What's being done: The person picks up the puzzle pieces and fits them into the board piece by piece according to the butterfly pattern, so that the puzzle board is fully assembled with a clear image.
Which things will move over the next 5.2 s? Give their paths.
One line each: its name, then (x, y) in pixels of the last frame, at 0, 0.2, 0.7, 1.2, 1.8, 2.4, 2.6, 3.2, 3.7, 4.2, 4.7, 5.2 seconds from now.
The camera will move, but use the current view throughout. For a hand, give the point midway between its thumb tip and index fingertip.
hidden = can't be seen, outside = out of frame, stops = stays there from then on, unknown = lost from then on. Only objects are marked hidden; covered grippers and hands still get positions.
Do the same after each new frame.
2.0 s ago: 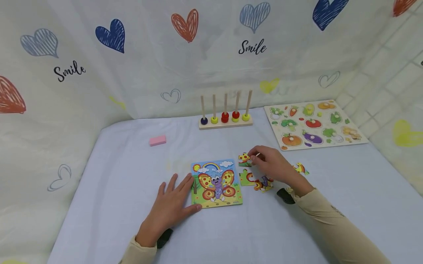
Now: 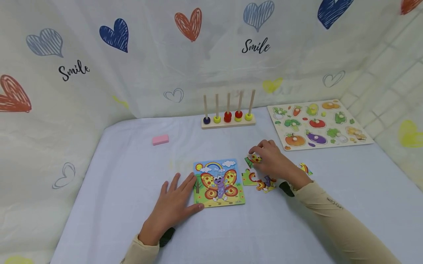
wing and tree puzzle piece: (253, 159) (253, 160) (252, 159) (252, 160) (250, 159) (237, 162) (231, 164) (215, 170) (206, 177) (203, 180) stops
right hand: (257, 161) (255, 161) (254, 163) (255, 162) (256, 156) (247, 161) (242, 163) (226, 169) (217, 174) (214, 176) stops

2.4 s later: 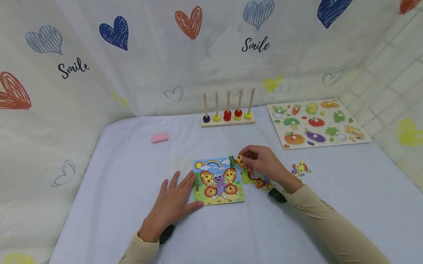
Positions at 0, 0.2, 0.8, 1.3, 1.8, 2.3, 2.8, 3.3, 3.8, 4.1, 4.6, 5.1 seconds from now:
wing and tree puzzle piece: (237, 161) (231, 163) (214, 168) (206, 176) stops
right hand: (246, 159) (242, 161) (225, 167) (216, 172) (213, 174) (213, 177) (214, 175) (214, 176) (212, 178) (214, 176) (224, 165) (241, 161)

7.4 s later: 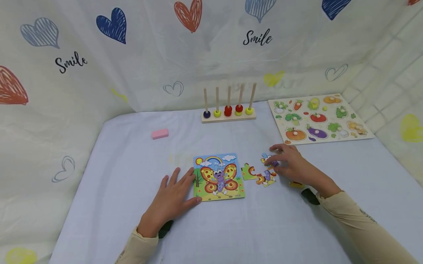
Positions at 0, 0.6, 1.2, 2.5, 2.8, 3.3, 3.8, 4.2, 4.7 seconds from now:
butterfly face puzzle piece: (270, 161) (270, 160) (271, 160) (272, 157) (271, 157) (272, 158) (268, 157) (258, 159) (245, 163)
right hand: (276, 169) (276, 169) (273, 165) (274, 159) (274, 158) (277, 155) (276, 153) (266, 156) (252, 159)

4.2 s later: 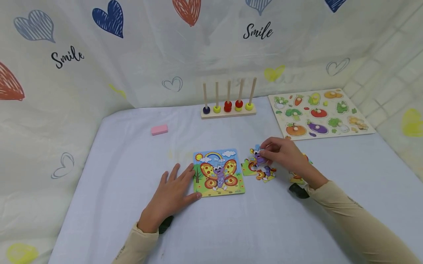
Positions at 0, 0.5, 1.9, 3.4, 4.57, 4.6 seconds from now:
butterfly face puzzle piece: (258, 155) (245, 159) (220, 170) (218, 170) (221, 171) (221, 171)
right hand: (266, 152) (252, 156) (226, 166) (223, 171) (246, 161) (248, 160)

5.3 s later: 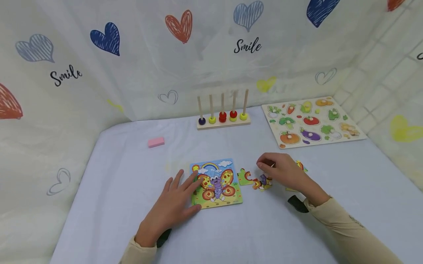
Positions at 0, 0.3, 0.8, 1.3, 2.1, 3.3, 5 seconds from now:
yellow spotted wing puzzle piece: (301, 166) (301, 166) (301, 166) (301, 166) (296, 167) (298, 167) (279, 163)
left hand: (207, 194) (219, 196) (219, 195) (218, 193) (202, 190) (201, 190) unknown
right hand: (264, 167) (270, 166) (283, 161) (298, 156) (300, 165) (298, 172) (287, 161)

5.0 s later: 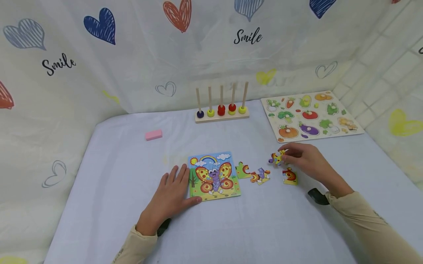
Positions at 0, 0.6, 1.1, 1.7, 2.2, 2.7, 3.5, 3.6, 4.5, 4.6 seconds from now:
yellow spotted wing puzzle piece: (278, 158) (253, 161) (240, 163) (227, 169) stops
right hand: (286, 156) (263, 159) (249, 162) (234, 166) (232, 168) (231, 168) (241, 163) (245, 162) (264, 161) (265, 161)

